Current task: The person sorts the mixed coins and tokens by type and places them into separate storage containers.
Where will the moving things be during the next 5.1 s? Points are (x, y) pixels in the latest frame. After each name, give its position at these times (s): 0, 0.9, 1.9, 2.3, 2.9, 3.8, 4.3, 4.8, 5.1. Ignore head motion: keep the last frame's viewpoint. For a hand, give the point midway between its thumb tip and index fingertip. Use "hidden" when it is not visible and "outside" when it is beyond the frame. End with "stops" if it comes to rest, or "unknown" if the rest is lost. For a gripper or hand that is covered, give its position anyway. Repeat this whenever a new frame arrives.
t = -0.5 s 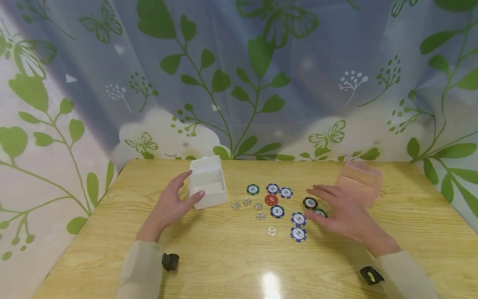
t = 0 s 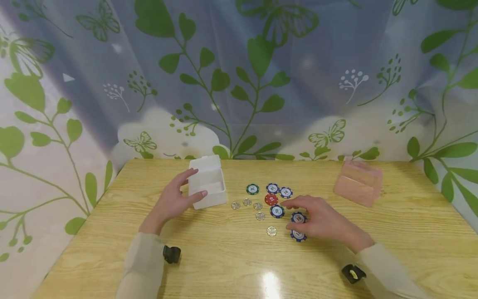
silver coin: (272, 232) (272, 232) (272, 230) (272, 230) (272, 230) (275, 223) (274, 216) (270, 207) (267, 203)
right hand: (282, 212) (265, 224) (271, 228) (270, 227) (269, 227) (273, 224) (275, 214) (271, 205) (266, 200)

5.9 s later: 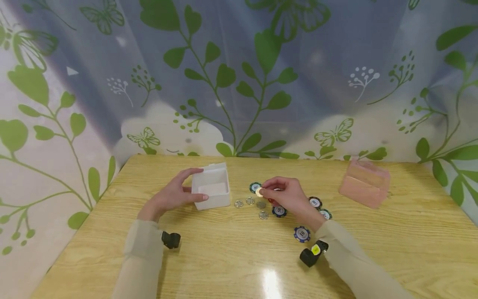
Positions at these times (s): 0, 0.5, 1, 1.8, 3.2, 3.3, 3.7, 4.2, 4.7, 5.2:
silver coin: (259, 192) (252, 188) (244, 184) (228, 182) hidden hidden hidden hidden hidden hidden
right hand: (260, 187) (254, 183) (246, 180) (231, 177) (237, 179) (240, 179) (247, 180) (254, 183) (258, 192) (258, 198)

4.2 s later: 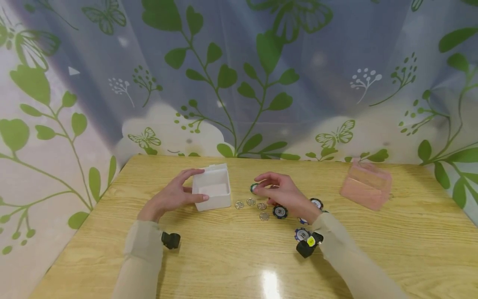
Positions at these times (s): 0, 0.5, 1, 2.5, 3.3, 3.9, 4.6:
right hand: (255, 184) (259, 193) (258, 199) stops

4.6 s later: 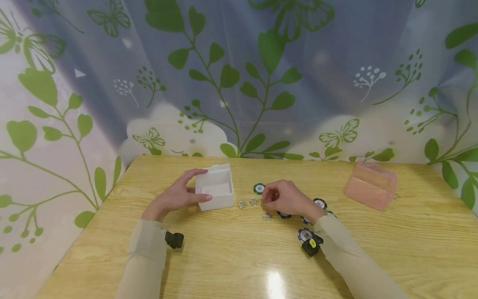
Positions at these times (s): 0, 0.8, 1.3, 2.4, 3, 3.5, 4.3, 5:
silver coin: (264, 201) (261, 196) (258, 192) (249, 186) (240, 184) (233, 183) (229, 185) hidden
right hand: (262, 202) (261, 195) (257, 190) (249, 181) (242, 180) (235, 179) stops

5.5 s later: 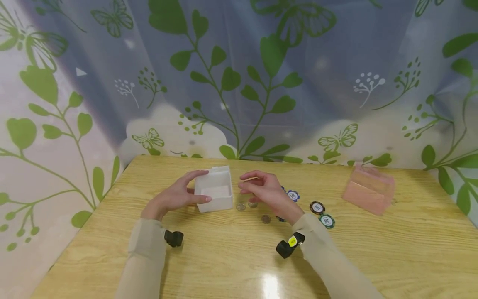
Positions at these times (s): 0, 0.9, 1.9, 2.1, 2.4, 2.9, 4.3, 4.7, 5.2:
right hand: (240, 181) (255, 187) (263, 206) (263, 210) (261, 212) stops

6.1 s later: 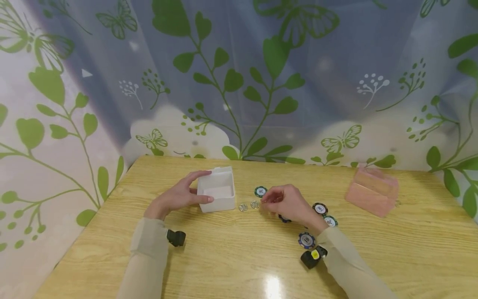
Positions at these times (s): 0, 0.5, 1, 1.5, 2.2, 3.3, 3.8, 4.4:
silver coin: (263, 206) (259, 197) (251, 192) (245, 187) (237, 184) (228, 183) (226, 182) hidden
right hand: (261, 202) (257, 193) (249, 187) (243, 184) (236, 181) (228, 179) stops

